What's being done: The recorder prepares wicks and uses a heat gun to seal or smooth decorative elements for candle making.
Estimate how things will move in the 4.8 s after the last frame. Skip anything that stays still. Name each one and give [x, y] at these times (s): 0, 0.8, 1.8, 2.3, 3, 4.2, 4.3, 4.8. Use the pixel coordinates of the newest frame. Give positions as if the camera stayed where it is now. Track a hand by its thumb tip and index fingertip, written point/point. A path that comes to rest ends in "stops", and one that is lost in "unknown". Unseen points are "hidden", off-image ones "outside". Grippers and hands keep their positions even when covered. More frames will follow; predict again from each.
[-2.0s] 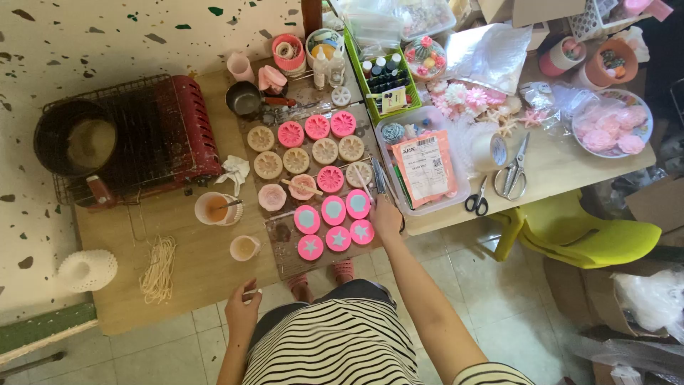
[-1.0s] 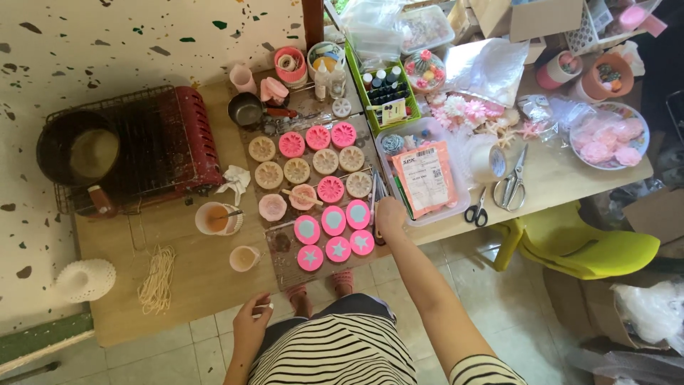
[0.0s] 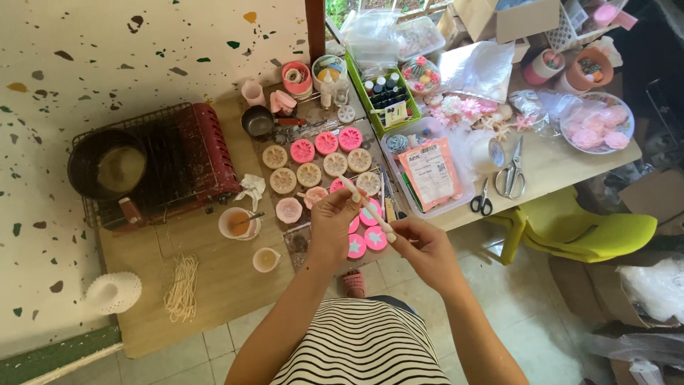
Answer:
translucent plastic pipette: [370, 210] [368, 220] [261, 218] [253, 215] [257, 224] [256, 216] stops
left hand: [357, 197]/[362, 194] [369, 221]/[372, 211] [237, 339]/[241, 326] [209, 339]/[213, 327] [206, 330]/[210, 320] [201, 334]/[206, 324] stops
right hand: [389, 241]/[384, 231] [401, 242]/[398, 229] [277, 205]/[275, 203] [262, 203]/[259, 199] [258, 213]/[257, 206] [267, 206]/[265, 199] stops

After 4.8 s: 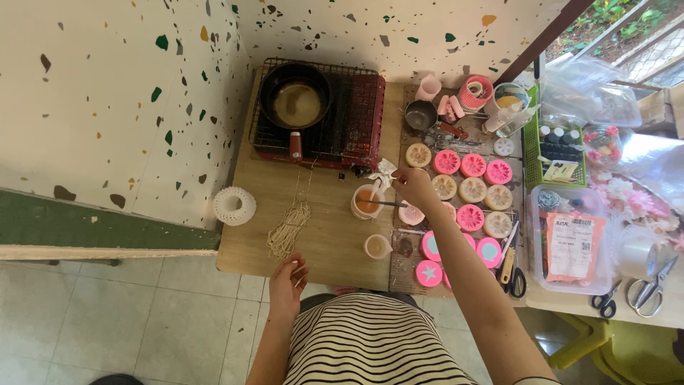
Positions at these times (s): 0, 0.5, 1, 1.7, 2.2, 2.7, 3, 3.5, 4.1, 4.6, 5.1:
right hand: [394, 182]/[395, 175] [390, 181]/[391, 175] [388, 181]/[388, 175] [372, 190]/[378, 181] [386, 178]/[387, 175] [389, 177]/[392, 178] [379, 186]/[379, 185] [389, 182]/[389, 182] [389, 182]/[390, 182] [394, 179]/[397, 180] [390, 179]/[398, 183]

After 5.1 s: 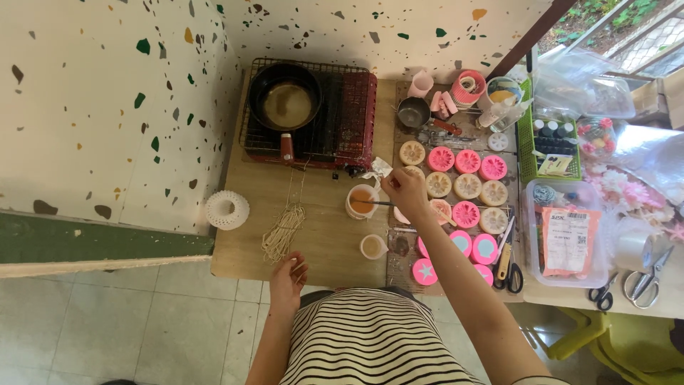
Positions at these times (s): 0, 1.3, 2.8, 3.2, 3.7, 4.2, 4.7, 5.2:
translucent plastic pipette: [377, 188] [376, 191] [383, 187] [385, 187] [389, 196] [390, 205] [384, 222] [384, 218]
left hand: [292, 261]/[297, 254] [292, 264]/[298, 257] [291, 270]/[296, 263] [290, 275]/[296, 265] [293, 279]/[299, 270] [306, 273]/[312, 266] [377, 242]/[385, 242] [389, 225]/[393, 225]
right hand: [382, 178]/[391, 182] [377, 186]/[383, 187] [394, 180]/[398, 180] [398, 184]/[400, 181] [401, 197]/[402, 194] [405, 209]/[406, 207] [399, 231]/[400, 229] [402, 232]/[404, 232]

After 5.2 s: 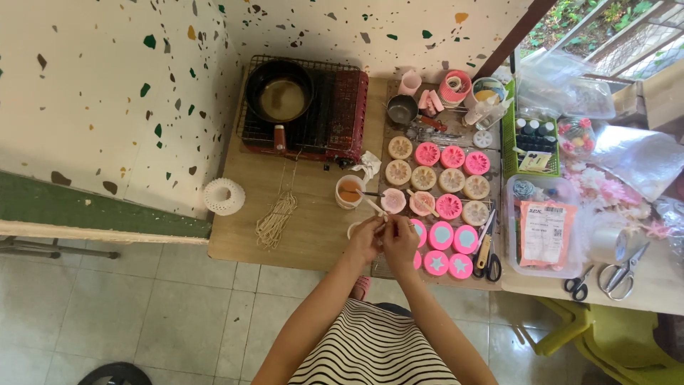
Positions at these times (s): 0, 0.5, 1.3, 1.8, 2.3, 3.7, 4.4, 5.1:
translucent plastic pipette: [374, 206] [373, 209] [366, 209] [368, 215] [365, 215] [382, 205] [480, 301] outside
left hand: [380, 215]/[384, 214] [380, 219]/[384, 215] [373, 214]/[378, 214] [371, 217]/[377, 221] [357, 240]/[366, 238] [370, 280]/[378, 281] [426, 303]/[434, 308] outside
right hand: [390, 218]/[392, 218] [386, 221]/[387, 218] [381, 225]/[382, 220] [380, 227]/[383, 219] [377, 230]/[379, 220] [386, 214]/[388, 211] [469, 332]/[467, 323] outside

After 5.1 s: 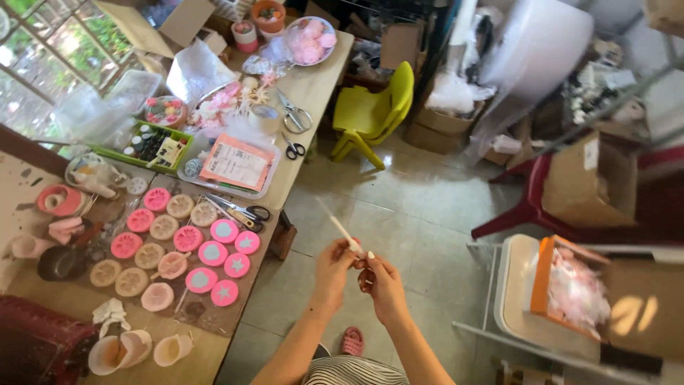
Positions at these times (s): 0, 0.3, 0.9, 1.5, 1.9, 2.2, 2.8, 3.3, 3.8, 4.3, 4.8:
translucent plastic pipette: [342, 230] [265, 183] [205, 83] [186, 146] [207, 166] [205, 154] outside outside [386, 11] [466, 155] [534, 297]
white paper tissue sheet: hidden hidden hidden hidden [267, 33] [285, 50] outside outside [410, 34] [473, 146] [563, 289]
left hand: [356, 248]/[359, 243] [280, 192]/[281, 190] [210, 84]/[213, 88] [210, 143]/[208, 146] [216, 156]/[219, 158] [222, 149]/[222, 151] outside outside [376, 29]/[381, 44] [449, 171]/[444, 167] [520, 312]/[500, 292]
right hand: [372, 255]/[363, 260] [362, 208]/[353, 205] [337, 36]/[336, 33] [279, 17]/[277, 19] [275, 32]/[269, 31] [293, 54]/[292, 57] outside outside [421, 51]/[426, 53] [475, 179]/[478, 164] [529, 317]/[570, 315]

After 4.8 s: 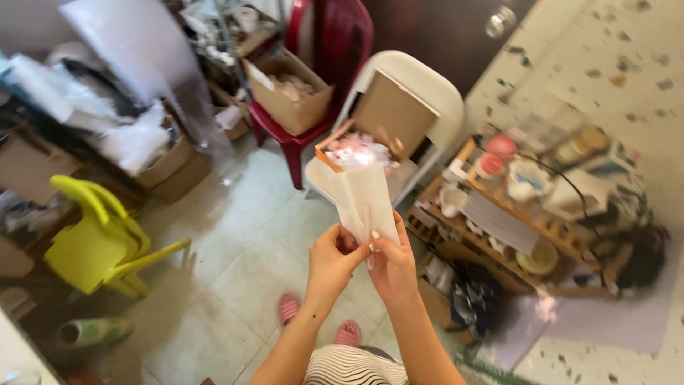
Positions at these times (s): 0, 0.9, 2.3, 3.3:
translucent plastic pipette: [363, 227] [519, 189] [484, 187] [530, 223]
white paper tissue sheet: [364, 203] [521, 170] [477, 175] [524, 209]
black corded heat gun: [643, 257] [643, 257] outside outside
left hand: [371, 244]/[351, 250] [509, 164]/[512, 167] [475, 168]/[474, 166] [522, 199]/[524, 201]
right hand: [377, 240]/[384, 209] [556, 184]/[565, 177] outside outside

